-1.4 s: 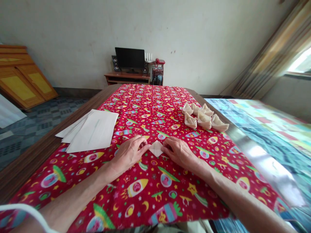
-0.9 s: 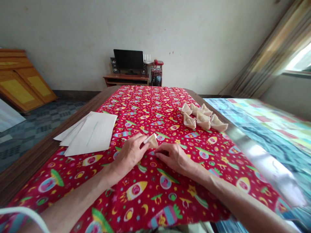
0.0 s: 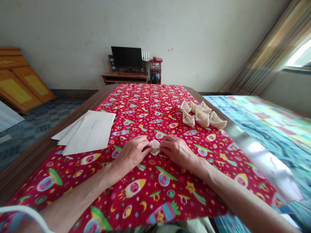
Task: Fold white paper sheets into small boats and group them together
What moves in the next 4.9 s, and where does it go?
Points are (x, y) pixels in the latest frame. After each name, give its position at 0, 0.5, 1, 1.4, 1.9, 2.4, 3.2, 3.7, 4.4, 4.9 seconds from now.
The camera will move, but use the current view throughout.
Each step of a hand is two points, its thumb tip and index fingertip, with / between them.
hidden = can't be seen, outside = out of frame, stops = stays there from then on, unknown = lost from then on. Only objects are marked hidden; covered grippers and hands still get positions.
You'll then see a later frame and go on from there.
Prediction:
folded white paper boat: (155, 147) (154, 148) (154, 148) (154, 148) (154, 149) (155, 149) (154, 137) (154, 141) (158, 142) (155, 143)
left hand: (151, 148)/(151, 150) (149, 146)/(148, 149) (151, 146)/(147, 147) (146, 145)/(143, 147) (152, 143)/(151, 144) (154, 142)/(153, 144) (143, 131)/(143, 134) (140, 137)/(140, 141) (141, 151)/(158, 142) (137, 154)/(156, 144)
right hand: (161, 148)/(161, 151) (159, 146)/(161, 149) (156, 146)/(162, 147) (159, 146)/(163, 147) (158, 145)/(160, 145) (158, 143)/(159, 146) (168, 132)/(168, 136) (168, 136)/(169, 140) (168, 138)/(168, 139) (164, 150)/(157, 146)

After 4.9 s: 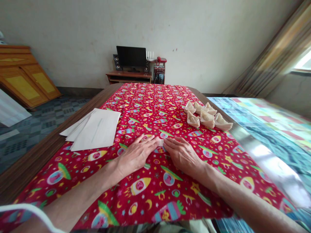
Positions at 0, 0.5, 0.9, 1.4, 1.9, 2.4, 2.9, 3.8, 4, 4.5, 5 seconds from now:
folded white paper boat: (160, 142) (161, 143) (162, 142) (160, 130) (155, 134) (162, 143) (163, 146) (166, 143) (183, 123) (193, 118) (193, 119)
left hand: (142, 153)/(160, 143) (135, 152)/(152, 145) (154, 142)/(157, 135) (150, 128)/(147, 118) (156, 136)/(156, 135) (157, 141)/(159, 132) (163, 139)/(163, 134) (160, 137)/(162, 131) (156, 137)/(157, 130) (158, 142)/(163, 140) (157, 142)/(163, 141)
right hand: (169, 150)/(161, 146) (175, 152)/(167, 148) (171, 145)/(168, 143) (167, 138)/(169, 142) (160, 146)/(162, 147) (168, 140)/(170, 146) (164, 142)/(166, 148) (169, 141)/(165, 142) (186, 122)/(183, 122) (200, 112)/(200, 118) (201, 116)/(198, 119)

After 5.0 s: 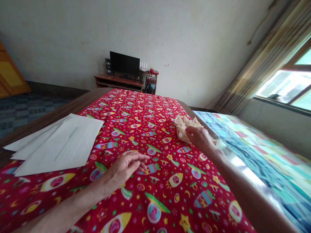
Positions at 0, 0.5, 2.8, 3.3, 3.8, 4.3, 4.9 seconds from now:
white paper sheet: (66, 143) (66, 143) (66, 143) (69, 139) (72, 139) (140, 146) (144, 157)
left hand: (144, 161)/(150, 160) (179, 126)/(178, 131) (79, 157)/(84, 155) (77, 157)/(82, 156) (84, 155)/(78, 163) (147, 171)/(144, 172) (127, 173)/(137, 158)
right hand: (190, 131)/(187, 134) (189, 132)/(186, 135) (159, 162)/(161, 167) (159, 163)/(160, 167) (159, 163)/(160, 167) (158, 167)/(152, 157) (163, 168)/(156, 168)

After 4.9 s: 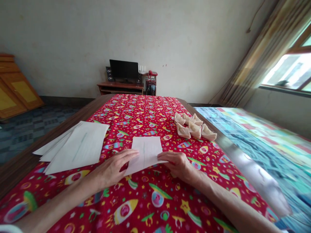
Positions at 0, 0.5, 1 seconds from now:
left hand: (133, 168)/(141, 154) (133, 166)/(140, 164) (134, 153)/(131, 160)
right hand: (164, 162)/(157, 162) (166, 162)/(161, 162) (161, 149)/(164, 154)

